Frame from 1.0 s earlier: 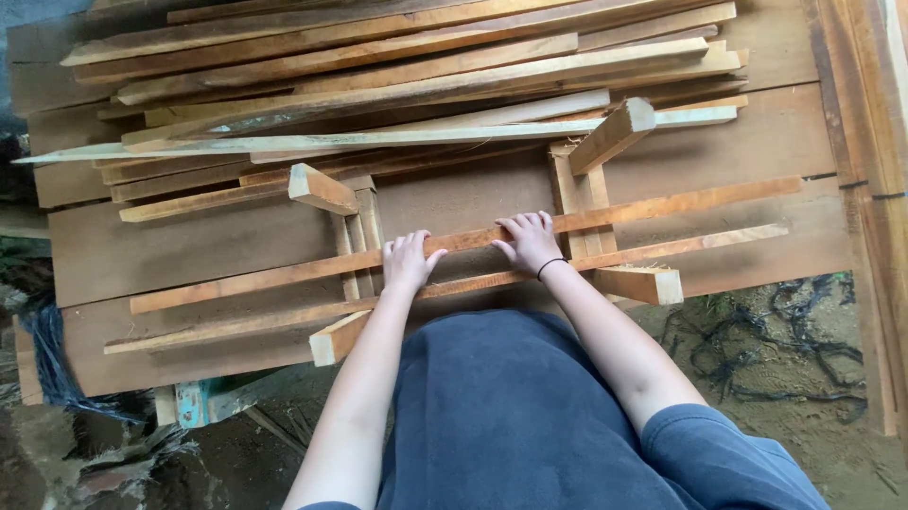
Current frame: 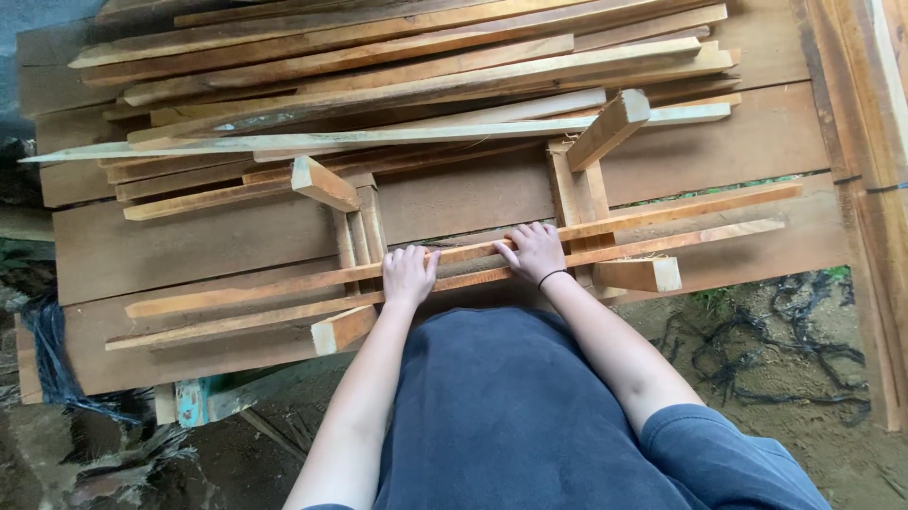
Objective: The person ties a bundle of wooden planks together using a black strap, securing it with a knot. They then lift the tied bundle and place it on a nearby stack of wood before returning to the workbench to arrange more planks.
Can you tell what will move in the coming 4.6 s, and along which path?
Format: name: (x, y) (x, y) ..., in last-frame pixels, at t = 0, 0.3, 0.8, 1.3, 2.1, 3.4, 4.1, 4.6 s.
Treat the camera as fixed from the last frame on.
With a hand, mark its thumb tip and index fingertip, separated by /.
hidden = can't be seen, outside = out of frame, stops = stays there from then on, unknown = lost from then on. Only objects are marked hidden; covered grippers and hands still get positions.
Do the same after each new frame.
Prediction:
long orange-brown wooden plank: (468, 252) (469, 253) (469, 260) (467, 266) (465, 269) (456, 283) stops
left hand: (437, 256)/(424, 256) (437, 260)/(425, 254) (437, 272)/(425, 262) (428, 264)/(420, 270) (429, 273)/(418, 270) (388, 163)/(375, 133) (370, 65)/(361, 57) (368, 72)/(355, 48)
right hand: (495, 247)/(506, 237) (498, 243)/(508, 237) (499, 246)/(510, 244) (495, 251)/(515, 249) (495, 263)/(507, 252) (483, 151)/(484, 121) (457, 49)/(465, 39) (476, 53)/(486, 25)

